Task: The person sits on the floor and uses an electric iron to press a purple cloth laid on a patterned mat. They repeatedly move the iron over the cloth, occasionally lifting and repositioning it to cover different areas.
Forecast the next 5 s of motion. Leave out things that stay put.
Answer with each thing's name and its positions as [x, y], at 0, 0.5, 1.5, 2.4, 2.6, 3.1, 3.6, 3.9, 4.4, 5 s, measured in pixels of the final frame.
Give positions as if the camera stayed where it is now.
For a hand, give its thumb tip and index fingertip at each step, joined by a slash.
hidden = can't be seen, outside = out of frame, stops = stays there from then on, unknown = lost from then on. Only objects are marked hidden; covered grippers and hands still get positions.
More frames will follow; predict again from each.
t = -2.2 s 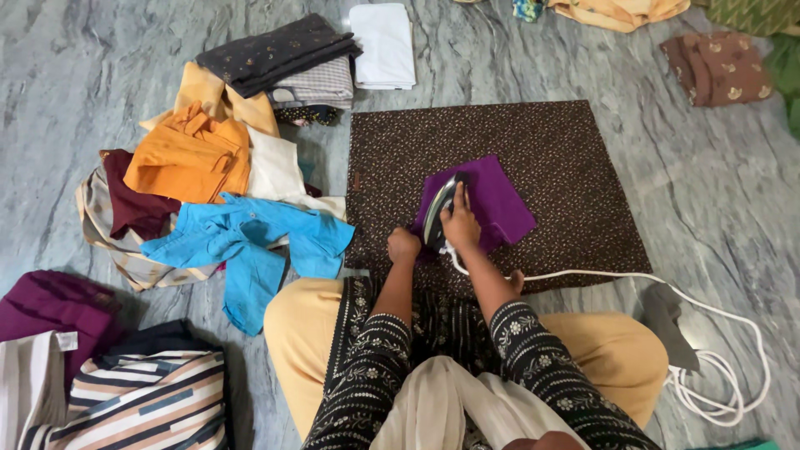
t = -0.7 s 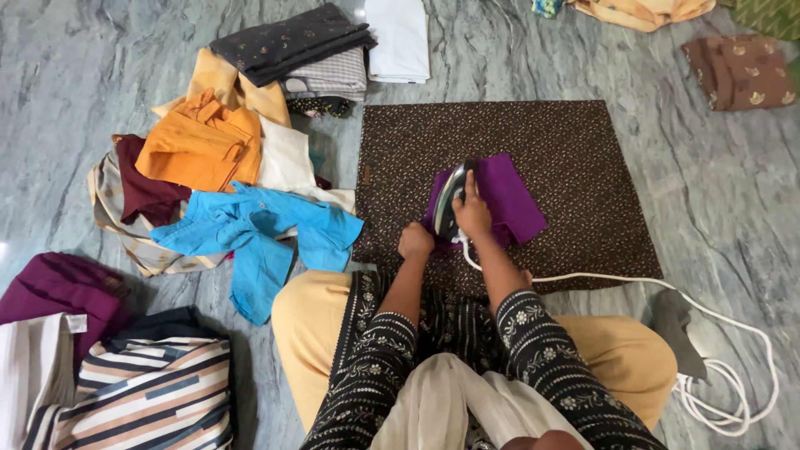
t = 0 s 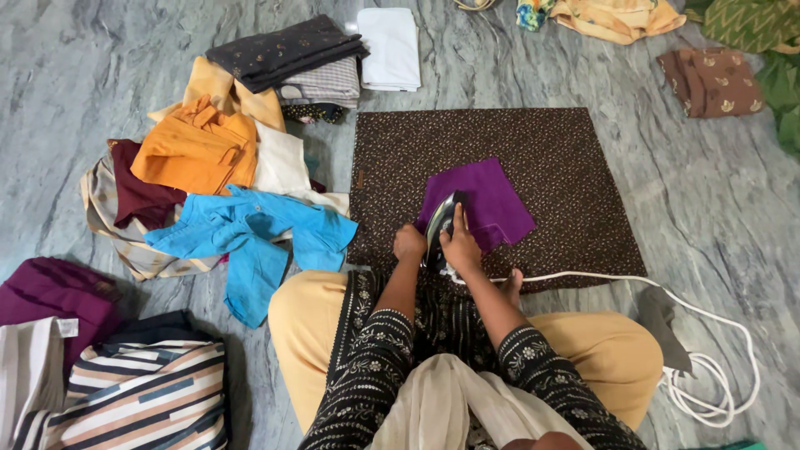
black and silver electric iron: [444, 222] [454, 204] [465, 209] [467, 216] [455, 227] [439, 210] [446, 211] [436, 227] [438, 214] [446, 216]
right hand: [442, 232]/[462, 202] [456, 205]/[474, 177] [465, 211]/[489, 186] [467, 216]/[493, 191] [455, 229]/[479, 201] [441, 215]/[459, 186] [446, 211]/[467, 182] [436, 236]/[457, 204] [441, 218]/[459, 188] [446, 216]/[466, 186]

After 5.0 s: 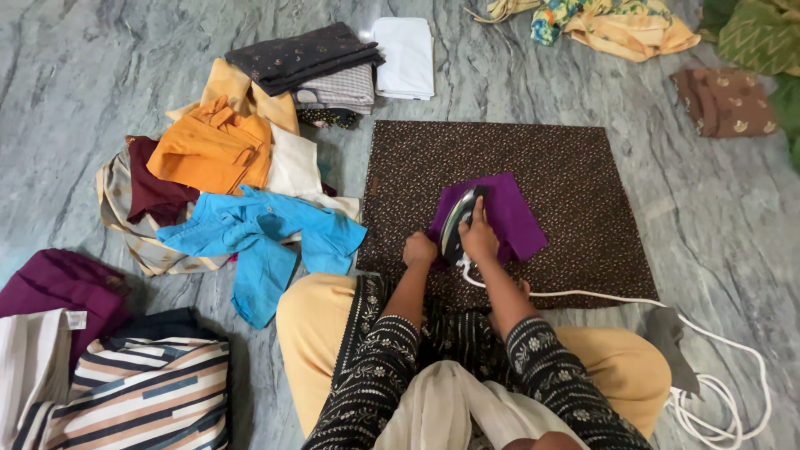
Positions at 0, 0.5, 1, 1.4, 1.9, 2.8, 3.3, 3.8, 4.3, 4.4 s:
black and silver electric iron: [461, 222] [451, 234] [464, 214] [460, 233] [457, 233] [444, 226] [460, 208] [519, 222] [587, 227] [589, 220]
small purple cloth: [491, 220] [488, 223] [489, 220] [486, 223] [488, 223] [467, 213] [488, 209] [485, 220] [471, 228] [470, 226]
left hand: [427, 241]/[422, 240] [427, 243]/[421, 242] [425, 244]/[421, 242] [427, 244]/[421, 242] [430, 245]/[427, 245] [418, 236]/[415, 235] [434, 242]/[429, 243] [434, 245]/[433, 245] [427, 265]/[414, 259] [427, 265]/[414, 259]
right hand: [461, 223]/[483, 194] [451, 240]/[470, 210] [467, 215]/[487, 187] [462, 236]/[486, 210] [458, 239]/[480, 210] [439, 237]/[460, 210] [460, 214]/[476, 183] [525, 225]/[546, 197] [591, 224]/[619, 202] [591, 216]/[620, 195]

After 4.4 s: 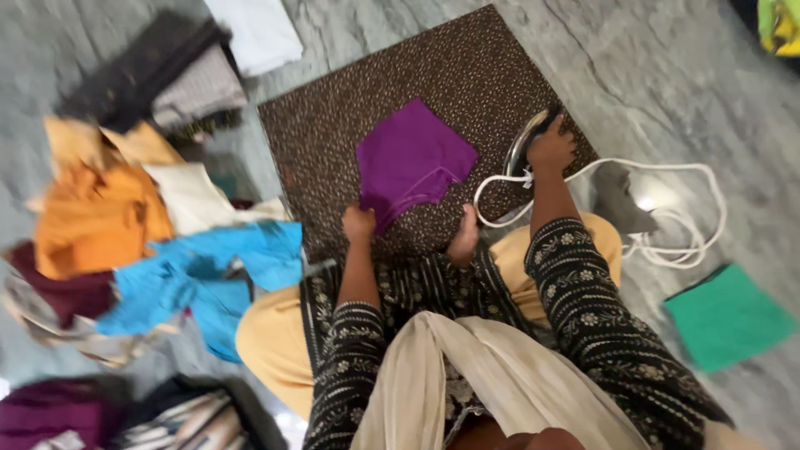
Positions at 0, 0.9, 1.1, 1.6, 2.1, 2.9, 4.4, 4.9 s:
black and silver electric iron: [531, 141] [570, 201] [570, 201] [570, 201] [570, 201] [570, 201] [584, 190] [517, 134]
small purple cloth: [411, 160] [446, 222] [468, 228] [478, 124] [425, 145] [418, 160] [434, 171] [431, 170]
left hand: [372, 208]/[358, 202] [457, 195]/[460, 183] [461, 191]/[470, 179] [452, 143]/[473, 137] [396, 216]/[398, 215] [395, 192]/[410, 189] [417, 211]/[411, 184] [412, 211]/[407, 191]
right hand: [532, 137]/[560, 112] [484, 198]/[479, 138] [485, 204]/[482, 180] [508, 153]/[505, 139] [473, 172]/[472, 151] [424, 210]/[433, 208] [587, 185]/[616, 187] [522, 157]/[546, 128]

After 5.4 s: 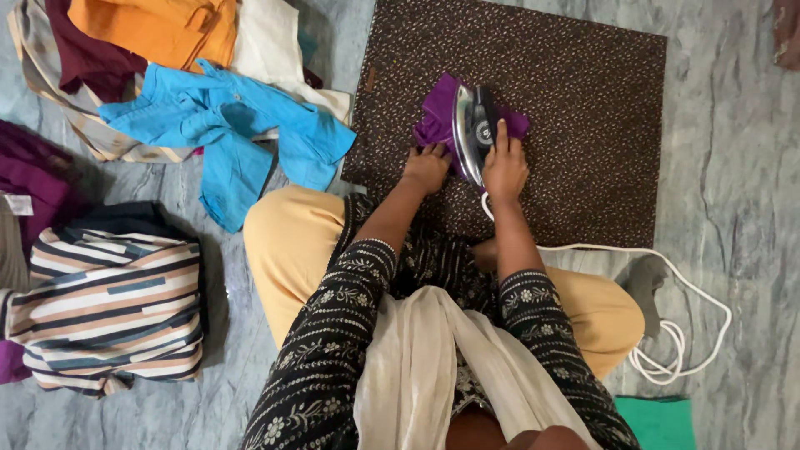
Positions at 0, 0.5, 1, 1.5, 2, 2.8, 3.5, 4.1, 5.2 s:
black and silver electric iron: [476, 131] [490, 136] [471, 127] [518, 132] [473, 132] [466, 126] [471, 129] [490, 146] [566, 156]
small purple cloth: [468, 125] [467, 126] [469, 123] [470, 128] [477, 130] [478, 127] [477, 129] [476, 132] [487, 136]
left hand: [440, 170]/[448, 155] [441, 174]/[449, 154] [443, 167]/[442, 167] [437, 149]/[427, 137] [434, 149]/[425, 142] [435, 150]/[426, 142] [435, 151]/[426, 144] [435, 150]/[426, 145] [470, 173]/[479, 154]
right hand: [493, 149]/[504, 119] [503, 155]/[518, 117] [487, 148]/[497, 114] [526, 153]/[554, 124] [490, 154]/[497, 118] [490, 142]/[490, 107] [495, 148]/[496, 113] [513, 167]/[516, 127] [575, 178]/[598, 151]

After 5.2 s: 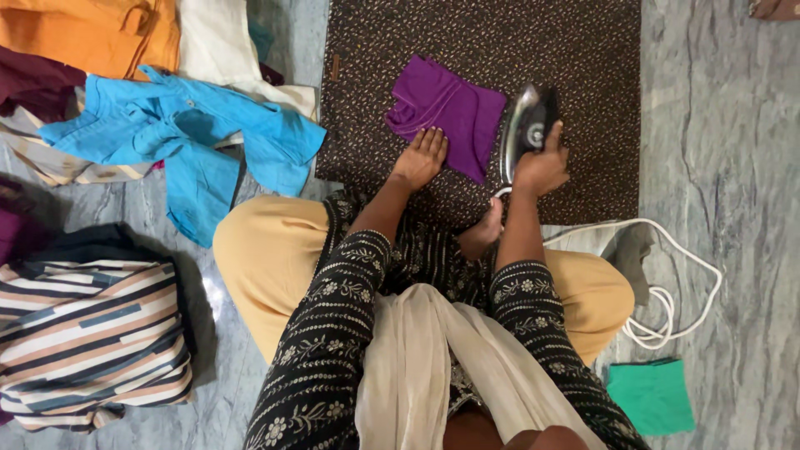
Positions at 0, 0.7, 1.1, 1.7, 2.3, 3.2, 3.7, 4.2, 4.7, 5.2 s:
black and silver electric iron: [529, 131] [552, 143] [536, 126] [460, 124] [442, 142] [447, 125] [454, 139] [452, 112] [462, 113] [470, 121]
small purple cloth: [449, 116] [509, 110] [447, 136] [442, 137] [448, 121] [454, 125] [461, 112] [455, 115] [456, 110] [452, 108]
left hand: [435, 156]/[442, 136] [461, 105]/[465, 104] [421, 136]/[403, 123] [415, 142]/[404, 128] [432, 179]/[427, 156] [441, 170]/[434, 154] [445, 161]/[437, 146] [450, 173]/[442, 159] [451, 166]/[444, 158] [452, 177]/[442, 162]
right hand: [540, 152]/[560, 122] [549, 146]/[574, 130] [543, 139]/[569, 118] [473, 125]/[492, 102] [459, 144]/[467, 122] [453, 117]/[465, 105] [464, 139]/[476, 128] [460, 110]/[476, 93] [469, 115]/[489, 98] [479, 120]/[504, 107]

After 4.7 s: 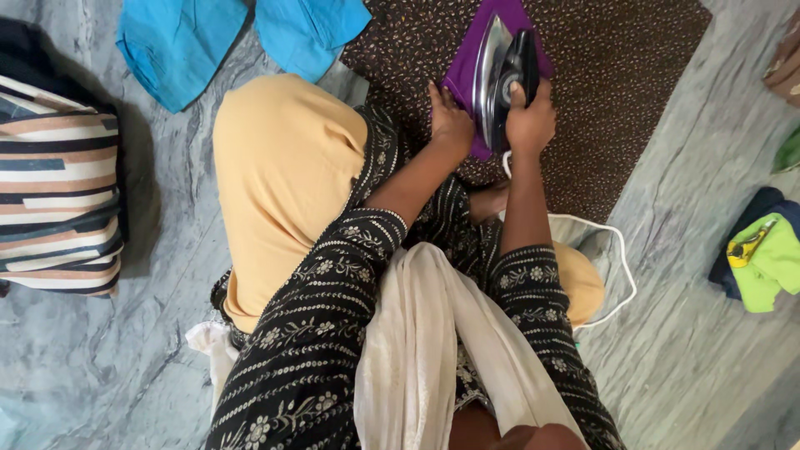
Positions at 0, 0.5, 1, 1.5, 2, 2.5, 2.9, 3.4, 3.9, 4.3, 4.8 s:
black and silver electric iron: [505, 80] [507, 93] [525, 78] [485, 106] [499, 68] [487, 90] [482, 98] [493, 67] [492, 102] [500, 85] [512, 70]
left hand: [462, 132]/[455, 119] [461, 146]/[453, 123] [459, 131]/[450, 110] [454, 148]/[452, 117] [460, 140]/[453, 114] [459, 137]/[451, 112] [453, 144]/[448, 118] [444, 145]/[438, 123] stops
right hand: [513, 87]/[540, 78] [519, 97]/[547, 95] [537, 83]/[566, 83] [497, 112]/[519, 100] [511, 70]/[538, 60] [501, 93]/[525, 75] [500, 102]/[518, 84] [509, 70]/[535, 51] [503, 107]/[527, 104] [514, 90]/[540, 86] [524, 72]/[548, 74]

